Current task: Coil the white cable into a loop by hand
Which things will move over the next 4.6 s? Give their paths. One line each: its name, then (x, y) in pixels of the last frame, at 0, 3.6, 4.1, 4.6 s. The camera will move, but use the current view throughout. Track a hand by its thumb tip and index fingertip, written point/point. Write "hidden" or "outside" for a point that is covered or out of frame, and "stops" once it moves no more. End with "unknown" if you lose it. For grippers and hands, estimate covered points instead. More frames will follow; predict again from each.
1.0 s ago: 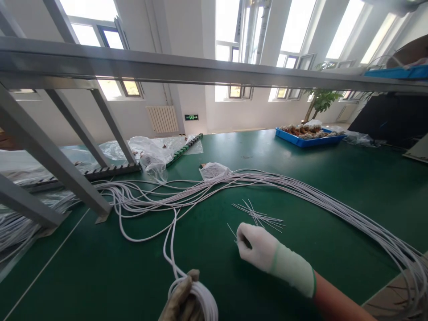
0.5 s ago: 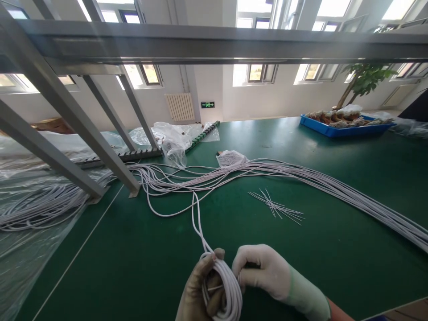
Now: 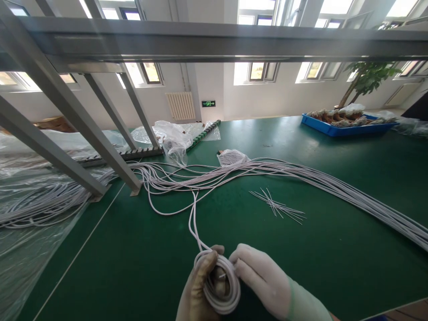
coiled white cable: (218, 282) hidden hidden (211, 292)
white twist tie: (231, 267) hidden hidden (226, 275)
right hand: (234, 260)/(231, 277) (232, 277)/(249, 284) (250, 230)/(239, 228) (230, 275)/(237, 286)

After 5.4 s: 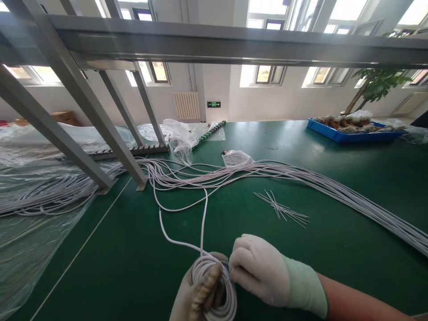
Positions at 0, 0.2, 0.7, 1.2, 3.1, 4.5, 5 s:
coiled white cable: (215, 287) (214, 286) (218, 289) (220, 286) (226, 269) hidden hidden
left hand: (210, 269)/(216, 259) (226, 270)/(223, 262) (217, 259)/(219, 261) (225, 260)/(225, 262) (204, 250)/(213, 245) unknown
right hand: (230, 274)/(233, 276) (226, 269)/(238, 278) (233, 287)/(228, 271) (233, 269)/(241, 283) (230, 274)/(225, 269) (278, 209)/(278, 211) (275, 213)/(269, 208)

